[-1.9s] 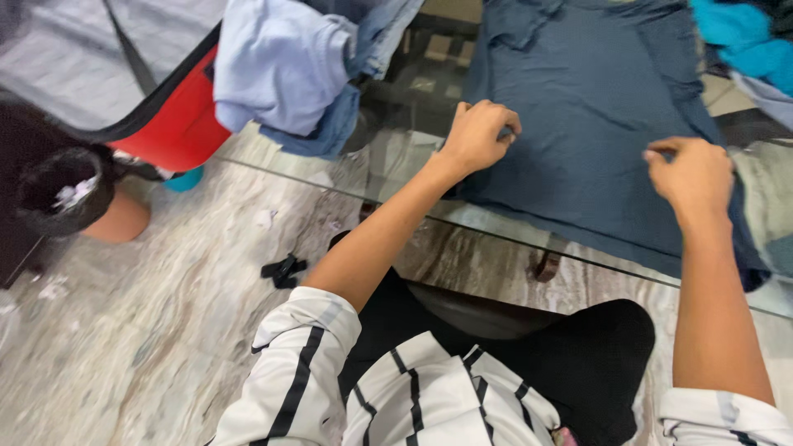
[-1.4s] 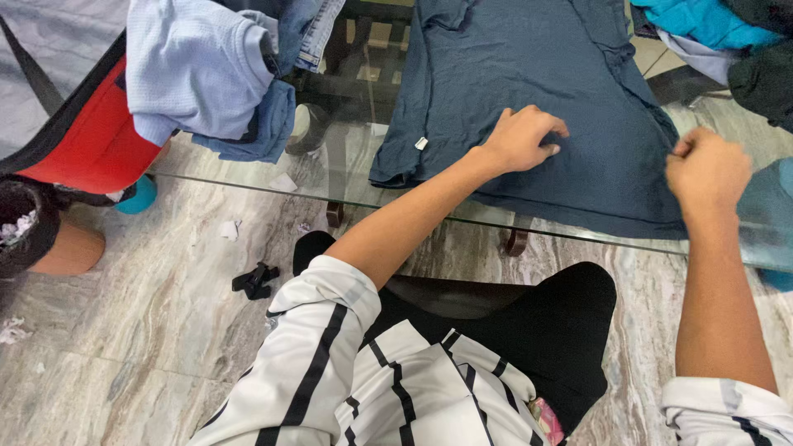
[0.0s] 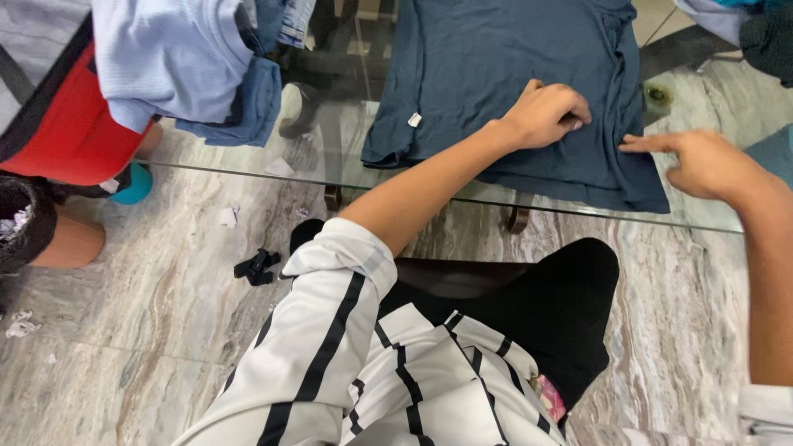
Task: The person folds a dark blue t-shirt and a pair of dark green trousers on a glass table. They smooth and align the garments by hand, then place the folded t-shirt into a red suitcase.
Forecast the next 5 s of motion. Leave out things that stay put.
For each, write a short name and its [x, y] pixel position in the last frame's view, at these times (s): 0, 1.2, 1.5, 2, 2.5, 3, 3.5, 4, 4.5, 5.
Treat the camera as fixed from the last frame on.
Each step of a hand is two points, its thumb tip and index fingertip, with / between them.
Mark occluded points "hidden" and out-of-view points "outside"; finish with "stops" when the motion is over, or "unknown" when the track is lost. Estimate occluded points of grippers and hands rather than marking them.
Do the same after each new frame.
dark blue t-shirt: [518, 68] [523, 84] [522, 77] [526, 78] [529, 85] [524, 106] [510, 129] [500, 152] [509, 141] [517, 150]
left hand: [575, 126]/[583, 124] [388, 195]/[405, 175] [403, 165]/[407, 149] [410, 88]/[421, 79] [452, 98]/[444, 64] [431, 94]/[420, 83] [422, 14]/outside [428, 45]/[405, 4] [431, 19]/[416, 7] [399, 46]/[424, 37]
right hand: [681, 179]/[629, 153] [670, 216]/[626, 195] [669, 203]/[625, 186] [656, 121]/[638, 117] [585, 105]/[600, 76] [625, 115]/[627, 113] [618, 47]/[626, 25] [596, 58]/[637, 9] [609, 36]/[618, 12] [636, 67]/[625, 61]

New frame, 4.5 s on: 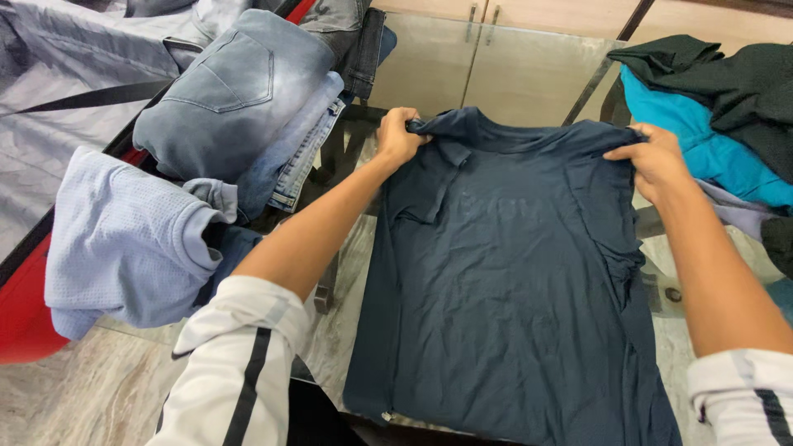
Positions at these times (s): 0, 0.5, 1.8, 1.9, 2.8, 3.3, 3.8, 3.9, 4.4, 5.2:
dark blue t-shirt: [511, 273] [520, 308] [518, 310] [514, 309] [498, 281] [504, 300] [514, 309] [512, 307] [511, 301] [507, 279]
left hand: [428, 139]/[414, 129] [395, 174]/[420, 166] [427, 197]/[427, 192] [412, 180]/[411, 173] [383, 148]/[375, 139] [392, 152]/[391, 142] [434, 186]/[433, 173] [435, 189]/[433, 170] [438, 213]/[429, 171] [452, 174]/[442, 147]
right hand: [610, 160]/[617, 139] [641, 204]/[629, 197] [591, 220]/[592, 211] [589, 209]/[591, 202] [417, 195]/[418, 189] [587, 181]/[580, 176] [577, 207]/[584, 193] [562, 219]/[565, 199] [573, 229]/[576, 220] [529, 188]/[528, 164]

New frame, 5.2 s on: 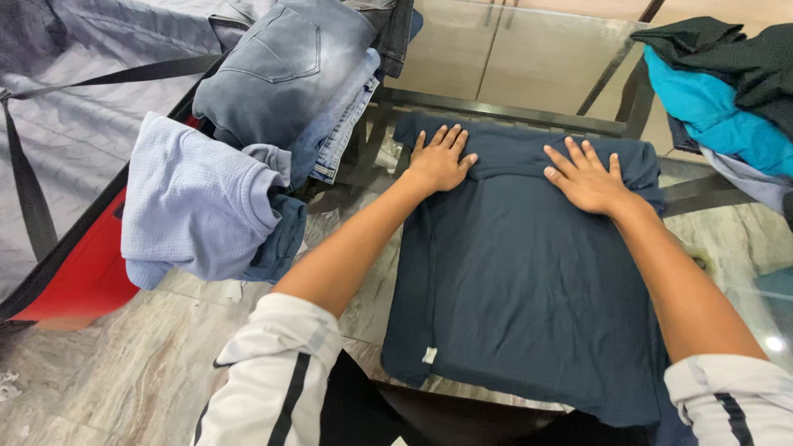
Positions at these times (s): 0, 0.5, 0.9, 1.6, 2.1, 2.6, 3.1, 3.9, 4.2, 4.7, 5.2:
dark blue t-shirt: [527, 260] [513, 236] [518, 231] [526, 221] [518, 230] [518, 230] [514, 217] [519, 214] [514, 216] [522, 211] [528, 220]
left hand: [473, 157]/[463, 129] [471, 132]/[462, 109] [475, 128]/[465, 104] [459, 168]/[463, 146] [421, 225]/[427, 214] [441, 268]/[441, 252] [544, 263]/[549, 254] [614, 171]/[590, 179] [604, 165]/[586, 164] [615, 204]/[626, 194] [526, 231]/[533, 231]
right hand: [550, 173]/[550, 150] [536, 143]/[540, 121] [543, 138]/[548, 113] [539, 130]/[548, 99] [534, 186]/[546, 173] [630, 297]/[660, 288] [647, 296]/[648, 300] [633, 211]/[631, 212] [606, 241]/[624, 232] [631, 275]/[628, 269] [681, 333]/[650, 307]

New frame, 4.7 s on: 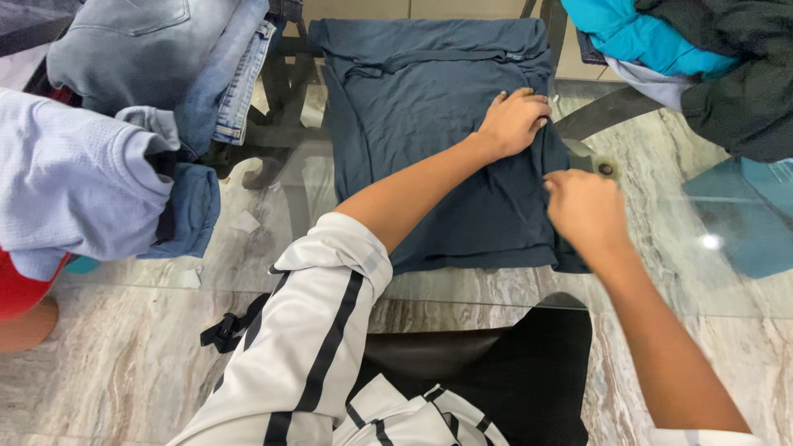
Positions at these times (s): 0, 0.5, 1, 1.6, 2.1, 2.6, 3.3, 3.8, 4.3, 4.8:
dark blue t-shirt: [446, 142] [446, 148] [438, 154] [443, 105] [443, 111] [439, 121] [425, 137] [445, 135] [445, 139] [443, 145]
left hand: [540, 123]/[548, 112] [450, 160]/[456, 159] [314, 261]/[333, 246] [329, 119]/[311, 116] [331, 141]/[302, 118] [338, 144]/[333, 125] [392, 204]/[380, 163] [367, 79]/[355, 49] [365, 143]/[343, 149] [335, 171]/[346, 149]
right hand: [553, 186]/[551, 182] [602, 232]/[574, 213] [600, 237]/[577, 225] [576, 131]/[582, 121] [576, 135]/[580, 128] [575, 143]/[592, 121] [503, 194]/[494, 155] [503, 172]/[541, 141] [526, 130]/[516, 72] [483, 142]/[487, 114]

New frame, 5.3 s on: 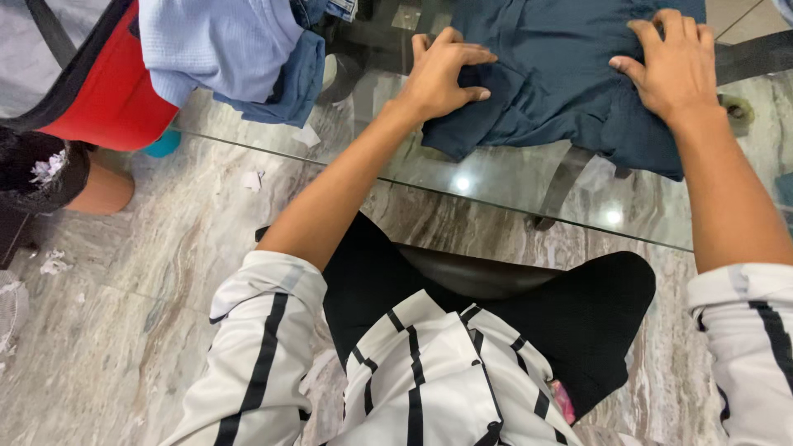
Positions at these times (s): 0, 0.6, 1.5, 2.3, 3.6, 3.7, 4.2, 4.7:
dark blue t-shirt: [567, 68] [570, 70] [568, 84] [568, 72] [562, 69] [564, 73] [568, 56] [541, 91]
left hand: [482, 100]/[489, 66] [414, 155]/[448, 140] [465, 80]/[454, 68] [449, 89]/[417, 27] [454, 104]/[435, 108] [449, 100]/[431, 107] [491, 96]/[483, 78] [537, 157]/[510, 161]
right hand: [612, 63]/[635, 35] [656, 200]/[653, 160] [725, 137]/[734, 122] [708, 117]/[725, 98] [705, 143]/[710, 143] [714, 142]/[720, 141] [618, 105]/[651, 102] [600, 98]/[659, 45]

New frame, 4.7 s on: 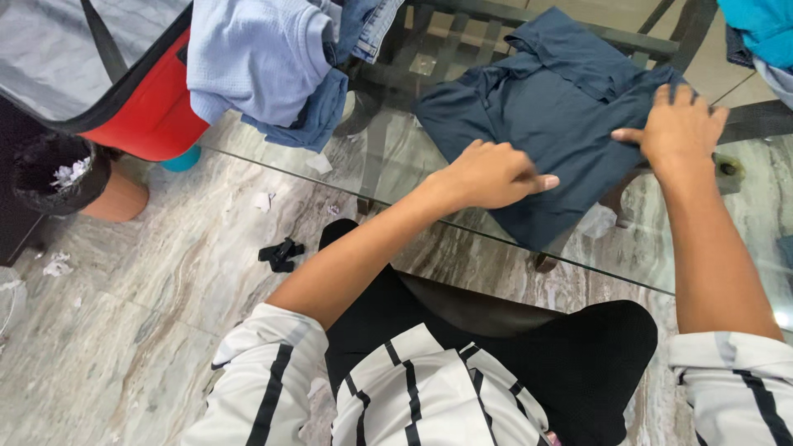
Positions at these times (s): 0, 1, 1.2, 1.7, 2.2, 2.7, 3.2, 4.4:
dark blue t-shirt: [555, 124] [539, 112] [547, 108] [544, 113] [557, 106] [567, 97] [572, 96] [566, 119]
left hand: [551, 187]/[524, 189] [511, 56]/[503, 49] [503, 51]/[491, 54] [473, 80]/[479, 69] [460, 100]/[469, 89] [415, 113]/[451, 97] [438, 150]/[457, 131] [459, 99]/[453, 81]
right hand: [612, 134]/[670, 88] [566, 111]/[570, 69] [568, 107]/[558, 68] [570, 95]/[600, 68] [593, 134]/[617, 92] [634, 119]/[652, 102] [649, 205]/[646, 171] [675, 150]/[699, 129]

